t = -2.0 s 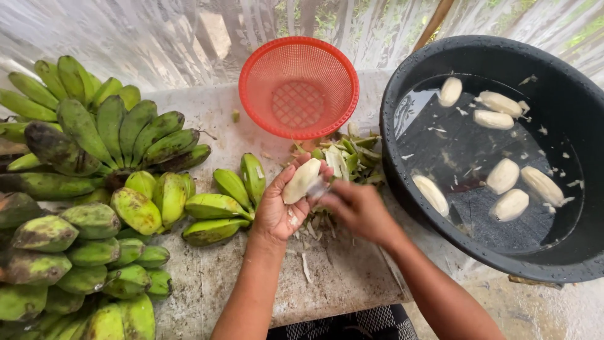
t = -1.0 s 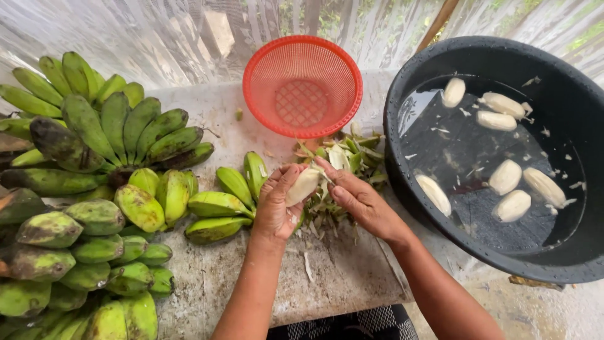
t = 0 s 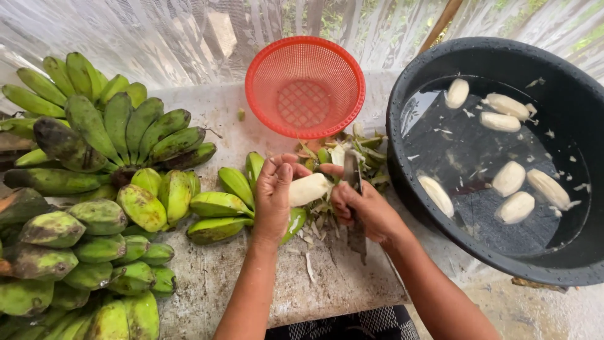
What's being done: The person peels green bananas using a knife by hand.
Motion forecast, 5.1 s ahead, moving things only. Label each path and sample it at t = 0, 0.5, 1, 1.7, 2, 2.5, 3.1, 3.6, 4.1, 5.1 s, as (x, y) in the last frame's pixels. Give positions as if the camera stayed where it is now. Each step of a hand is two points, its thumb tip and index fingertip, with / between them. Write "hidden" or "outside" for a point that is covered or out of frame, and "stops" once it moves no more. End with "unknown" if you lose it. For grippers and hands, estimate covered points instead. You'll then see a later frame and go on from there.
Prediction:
knife: (354, 194) (360, 184) (328, 199) (317, 214) (342, 162) (356, 194) (419, 175) (331, 209) (317, 204) (311, 224)
peeled white banana: (309, 189) (300, 179) (303, 195) (291, 191) (302, 203) (318, 196) (369, 179) (417, 164) stops
single green banana: (293, 224) (293, 224) (293, 224) (293, 224) (293, 224) (293, 224) (290, 220) (287, 181) (293, 183) (308, 204)
left hand: (290, 167)/(296, 162) (294, 180)/(295, 153) (290, 177)/(313, 166) (286, 173)/(301, 158) (297, 182)/(313, 168) (334, 208)/(307, 157) (294, 236)/(293, 199) (277, 174)/(290, 167) (288, 184)/(293, 171) (285, 188)/(300, 186)
right hand: (341, 183)/(324, 171) (345, 175)/(334, 176) (320, 216)/(319, 166) (314, 226)/(323, 170) (344, 173)/(353, 132) (338, 191)/(338, 172) (421, 172)/(390, 134) (332, 231)/(328, 202) (315, 219)/(321, 174) (320, 237)/(319, 191)

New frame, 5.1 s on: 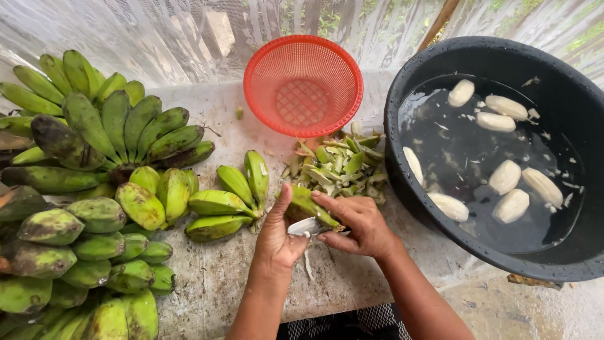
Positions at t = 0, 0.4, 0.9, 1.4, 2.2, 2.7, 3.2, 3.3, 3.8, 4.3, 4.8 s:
knife: (311, 226) (340, 235) (346, 170) (315, 197) (312, 208) (368, 193) (340, 184) (330, 203) (310, 224) (306, 222) (305, 206)
single green banana: (308, 205) (301, 194) (283, 190) (297, 188) (309, 199) (283, 199) (280, 186) (283, 185) (290, 188) stops
left hand: (285, 190)/(300, 187) (304, 196)/(277, 180) (306, 208)/(275, 169) (317, 210)/(302, 166) (317, 218)/(304, 189) (311, 210)/(296, 190) (259, 173)/(279, 166) (260, 171)/(281, 161) (256, 171)/(287, 163) (263, 175)/(288, 172) (265, 186)/(273, 166)
right hand: (320, 238)/(319, 192) (335, 214)/(323, 186) (340, 194)/(348, 164) (322, 214)/(319, 163) (319, 223)/(319, 194) (359, 168)/(349, 176) (344, 196)/(332, 169) (332, 216)/(323, 186) (313, 240)/(304, 190) (311, 240)/(305, 195) (309, 220)/(311, 189)

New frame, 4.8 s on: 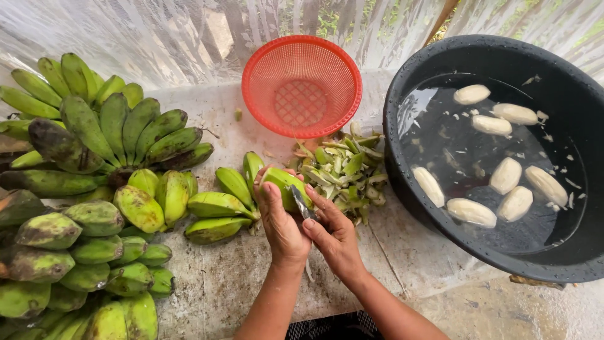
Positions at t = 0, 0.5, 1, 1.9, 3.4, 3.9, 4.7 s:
knife: (304, 206) (306, 203) (304, 206) (323, 213) (306, 198) (322, 209) (342, 179)
single green banana: (287, 188) (290, 183) (292, 187) (297, 190) (294, 177) (291, 178) (285, 189)
left hand: (263, 187)/(272, 167) (261, 178)/(280, 160) (268, 186)/(285, 169) (282, 202)/(288, 172) (260, 163)/(291, 156) (281, 176)/(285, 158) (252, 177)/(277, 159)
right hand: (308, 221)/(310, 190) (316, 220)/(316, 169) (304, 221)/(306, 181) (332, 218)/(308, 180) (312, 213)/(306, 185) (316, 201)/(307, 177) (341, 180)/(342, 160)

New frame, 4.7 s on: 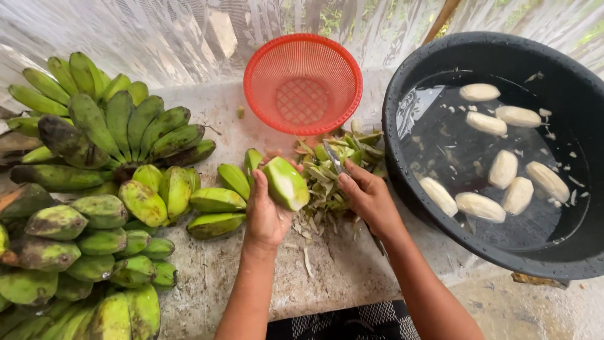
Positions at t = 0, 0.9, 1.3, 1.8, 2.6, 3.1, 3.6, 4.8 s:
knife: (342, 175) (315, 201) (325, 213) (364, 211) (311, 201) (323, 200) (335, 210) (341, 202)
single green banana: (285, 183) (299, 186) (298, 188) (271, 178) (293, 174) stops
left hand: (252, 170)/(277, 153) (287, 184)/(298, 164) (304, 195)/(295, 169) (236, 172)/(258, 154) (261, 164)/(284, 153) (263, 176)/(275, 156) (262, 174)/(286, 157) (276, 173)/(285, 154)
right hand: (341, 175)/(342, 155) (309, 208)/(311, 171) (320, 190)/(305, 172) (357, 185)/(343, 167) (312, 217)/(311, 175) (318, 197)/(315, 171) (336, 184)/(323, 165) (339, 182)/(329, 175)

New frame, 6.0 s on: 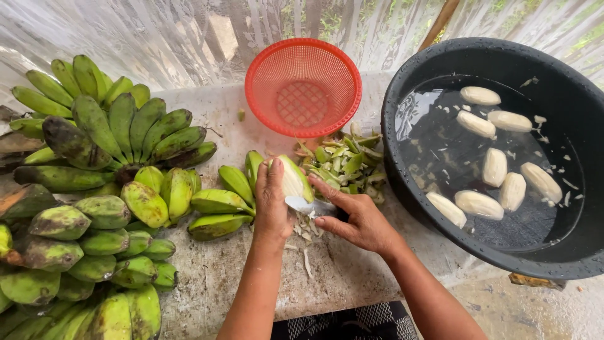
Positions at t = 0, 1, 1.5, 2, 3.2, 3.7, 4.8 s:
knife: (316, 209) (340, 193) (321, 209) (330, 214) (319, 199) (325, 206) (337, 166)
single green banana: (293, 183) (298, 196) (296, 189) (301, 192) (298, 187) (300, 188) (280, 181)
left hand: (273, 161)/(285, 160) (284, 176)/(297, 168) (300, 195)/(291, 173) (318, 201)/(298, 182) (278, 181)/(284, 165) (288, 188)/(290, 167) (255, 168)/(271, 156)
right hand: (317, 224)/(313, 177) (341, 178)/(323, 164) (319, 211)/(312, 178) (329, 196)/(313, 182) (314, 205)/(310, 177) (321, 208)/(312, 175) (337, 182)/(354, 143)

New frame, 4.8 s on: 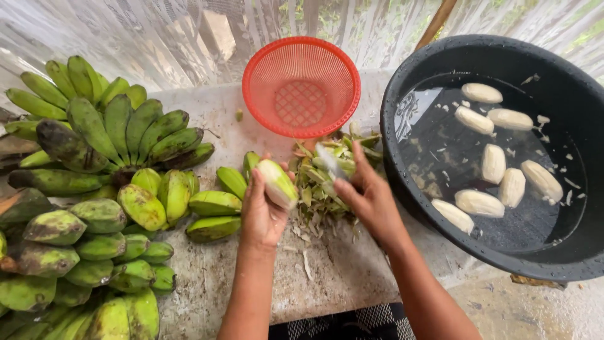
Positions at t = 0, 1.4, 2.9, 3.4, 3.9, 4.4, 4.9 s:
knife: (335, 168) (334, 218) (312, 228) (319, 220) (325, 217) (315, 206) (323, 228)
single green banana: (277, 184) (296, 198) (289, 191) stops
left hand: (252, 171)/(268, 158) (281, 177)/(292, 170) (267, 175)/(286, 168) (276, 182)/(282, 168) (275, 186)/(277, 170) (275, 187)/(283, 172) (280, 195)/(281, 176)
right hand: (335, 185)/(352, 145) (330, 210)/(321, 193) (311, 246)/(311, 198) (317, 236)/(314, 201) (322, 221)/(316, 194) (317, 225)/(310, 191) (318, 219)/(309, 194)

